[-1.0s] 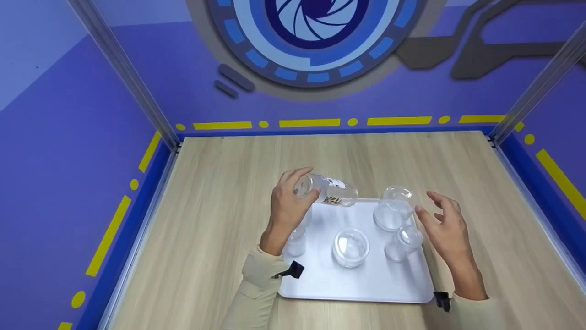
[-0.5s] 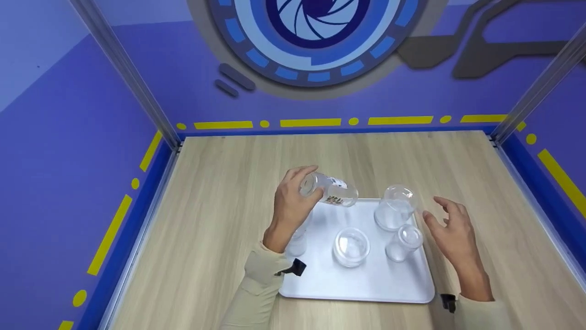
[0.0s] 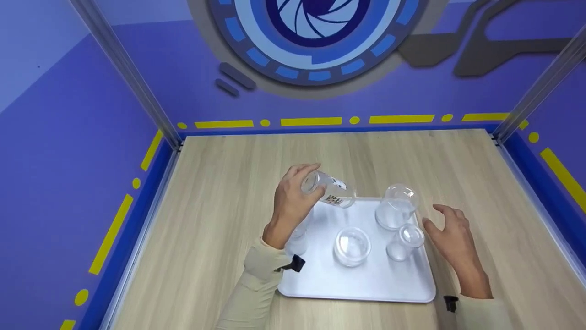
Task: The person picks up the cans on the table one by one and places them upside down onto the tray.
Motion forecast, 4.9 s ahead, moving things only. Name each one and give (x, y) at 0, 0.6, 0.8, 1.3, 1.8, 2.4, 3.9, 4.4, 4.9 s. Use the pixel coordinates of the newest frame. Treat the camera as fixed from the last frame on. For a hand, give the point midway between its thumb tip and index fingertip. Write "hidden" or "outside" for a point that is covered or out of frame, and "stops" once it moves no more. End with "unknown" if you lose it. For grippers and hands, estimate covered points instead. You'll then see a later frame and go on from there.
clear plastic can with label: (330, 190) (330, 192) (330, 194) (331, 194) (331, 194) (332, 196) (336, 198) (339, 198) (341, 199)
left hand: (324, 179) (328, 180) (329, 180) (332, 180) (333, 180) (335, 180) (347, 183) (353, 186) (358, 187)
right hand: (432, 217) (430, 226) (429, 227) (426, 232) (423, 235) stops

